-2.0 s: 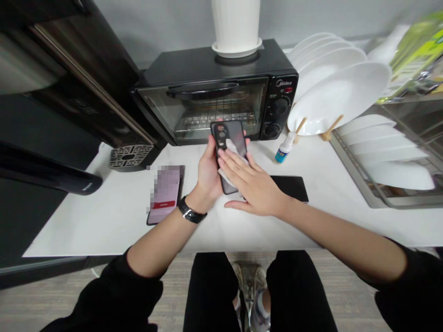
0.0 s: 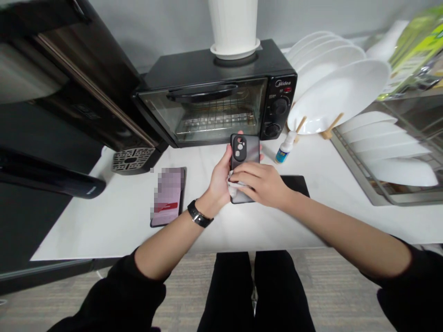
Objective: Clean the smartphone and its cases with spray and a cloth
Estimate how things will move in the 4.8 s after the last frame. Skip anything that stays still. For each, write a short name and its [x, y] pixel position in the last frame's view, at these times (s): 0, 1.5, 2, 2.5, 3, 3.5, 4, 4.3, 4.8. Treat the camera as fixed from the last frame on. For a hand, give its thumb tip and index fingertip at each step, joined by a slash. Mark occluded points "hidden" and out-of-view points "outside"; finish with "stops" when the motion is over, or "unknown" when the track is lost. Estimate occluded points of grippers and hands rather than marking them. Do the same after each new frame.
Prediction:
translucent phone case with black rim: [245, 164] [266, 227] [263, 225] [257, 224] [249, 228] hidden hidden hidden hidden
black smartphone: [291, 186] [277, 191] [277, 189] [260, 226] [250, 231] [261, 228] [263, 230] [262, 229] [268, 209]
light gray cleaning cloth: [233, 184] [311, 167] [311, 167] [311, 167] [311, 167] [311, 167] [311, 167] [311, 167] [305, 175]
left hand: [230, 143]/[243, 139] [243, 252]/[230, 196] [240, 242]/[225, 191] [242, 245]/[227, 193] [242, 246]/[234, 196] [242, 242]/[242, 204] [243, 236]/[246, 205] [248, 250]/[252, 207] [254, 225]/[253, 187]
right hand: [234, 182]/[228, 179] [283, 199]/[273, 175] [282, 202]/[274, 176] [272, 236]/[252, 215] [255, 247]/[245, 216] [285, 241]/[277, 209] [281, 233]/[273, 208] [281, 234]/[275, 207] [318, 181]/[305, 170]

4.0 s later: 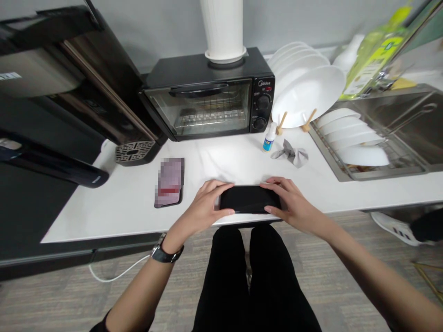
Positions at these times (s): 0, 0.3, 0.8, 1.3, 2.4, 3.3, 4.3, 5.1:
black smartphone: [250, 199] [249, 197] [254, 181] [248, 182] [254, 179] [247, 180] [246, 179] [251, 178]
light gray cleaning cloth: [291, 154] [291, 154] [285, 158] [265, 161] [235, 187] [258, 163] [261, 165] [247, 181]
left hand: [235, 209]/[237, 185] [239, 218]/[242, 184] [244, 200]/[242, 167] [245, 203]/[234, 162] [239, 198]/[231, 163] [242, 197]/[227, 159] [240, 195]/[228, 160] [240, 197]/[230, 160]
right hand: [266, 205]/[259, 185] [266, 204]/[261, 184] [295, 162]/[285, 155] [255, 189]/[258, 169] [230, 218]/[234, 187] [236, 193]/[242, 173] [243, 196]/[249, 175] [249, 208]/[248, 182]

